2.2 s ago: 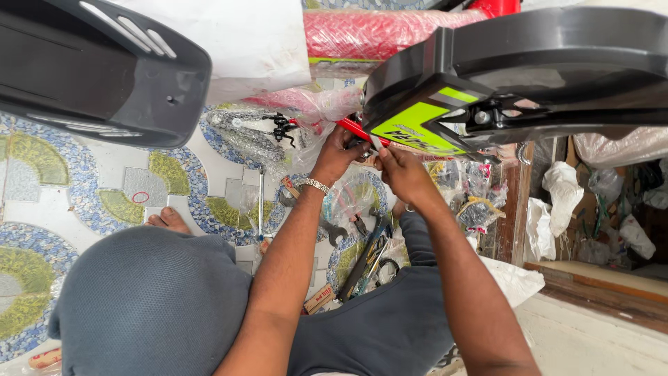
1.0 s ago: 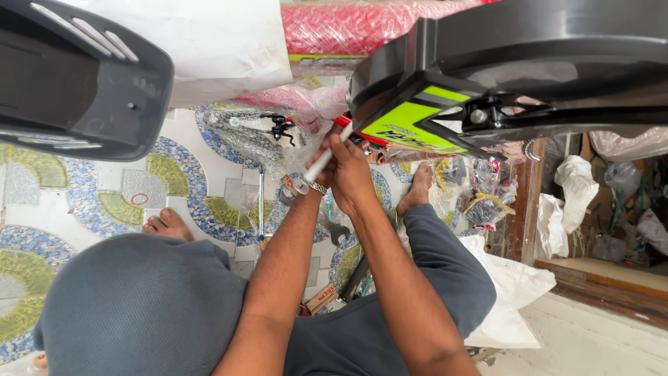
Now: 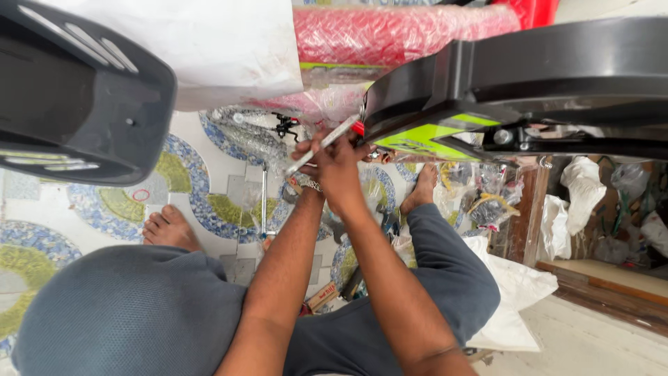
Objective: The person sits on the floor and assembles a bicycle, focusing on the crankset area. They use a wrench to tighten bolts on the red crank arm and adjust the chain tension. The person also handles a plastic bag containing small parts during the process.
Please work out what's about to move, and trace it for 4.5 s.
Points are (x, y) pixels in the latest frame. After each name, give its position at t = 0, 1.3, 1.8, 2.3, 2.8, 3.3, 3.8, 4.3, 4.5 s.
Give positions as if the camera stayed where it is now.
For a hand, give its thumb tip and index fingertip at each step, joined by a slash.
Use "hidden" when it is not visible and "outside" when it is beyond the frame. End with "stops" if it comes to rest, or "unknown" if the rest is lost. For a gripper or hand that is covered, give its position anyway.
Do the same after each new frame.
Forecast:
silver combination wrench: (323, 144) (322, 158) (401, 170) (335, 148) (289, 127) (394, 157) (377, 159) (297, 136) (355, 143)
left hand: (344, 148)/(336, 132) (336, 135)/(331, 120) (373, 141)/(361, 114) (355, 132)/(351, 121) (367, 138)/(353, 122) (370, 141)/(362, 118) (368, 140)/(362, 126) (348, 138)/(348, 121) (373, 128)/(362, 108)
right hand: (316, 144)/(317, 140) (330, 153)/(320, 159) (390, 139)/(385, 163) (345, 136)/(337, 137) (305, 125)/(298, 124) (390, 145)/(385, 164) (374, 147)/(366, 161) (309, 130)/(300, 130) (357, 133)/(348, 140)

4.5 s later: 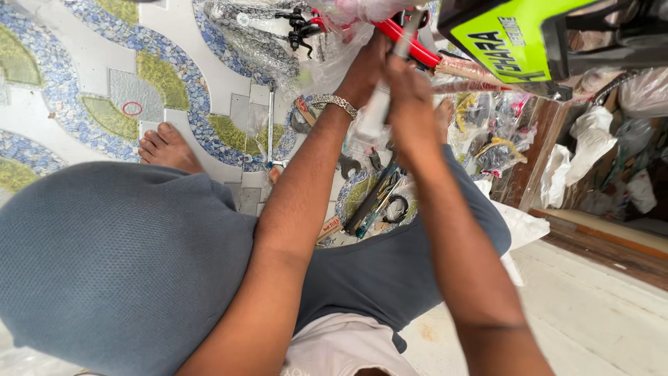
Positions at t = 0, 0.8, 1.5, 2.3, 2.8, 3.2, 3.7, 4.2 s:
silver combination wrench: (392, 71) (298, 47) (436, 93) (370, 88) (433, 101) (322, 46) (415, 83) (432, 100)
left hand: (401, 64)/(391, 38) (406, 76)/(394, 46) (404, 78)/(395, 47) (386, 71)/(386, 56) (404, 82)/(395, 55) stops
right hand: (398, 58)/(383, 68) (319, 41)/(299, 51) (433, 69)/(426, 96) (382, 70)/(362, 82) (430, 77)/(421, 103) (315, 40)/(302, 45) (418, 87)/(402, 114) (428, 75)/(416, 97)

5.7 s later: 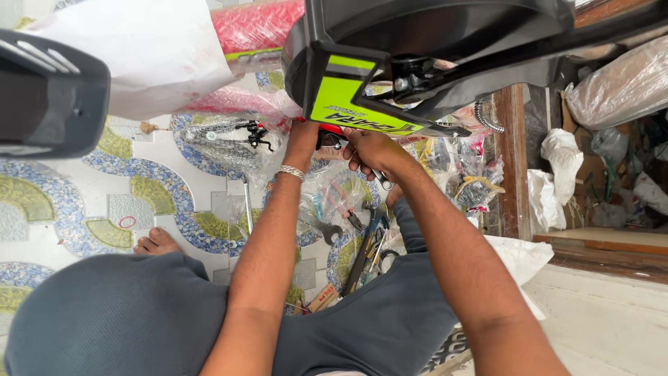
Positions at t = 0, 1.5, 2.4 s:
silver combination wrench: (372, 168) (321, 147) hidden
left hand: (320, 110)/(321, 112) (324, 121)/(335, 123) (319, 116)/(332, 117)
right hand: (347, 128)/(350, 156) (330, 137)/(320, 151) (340, 137)/(334, 156)

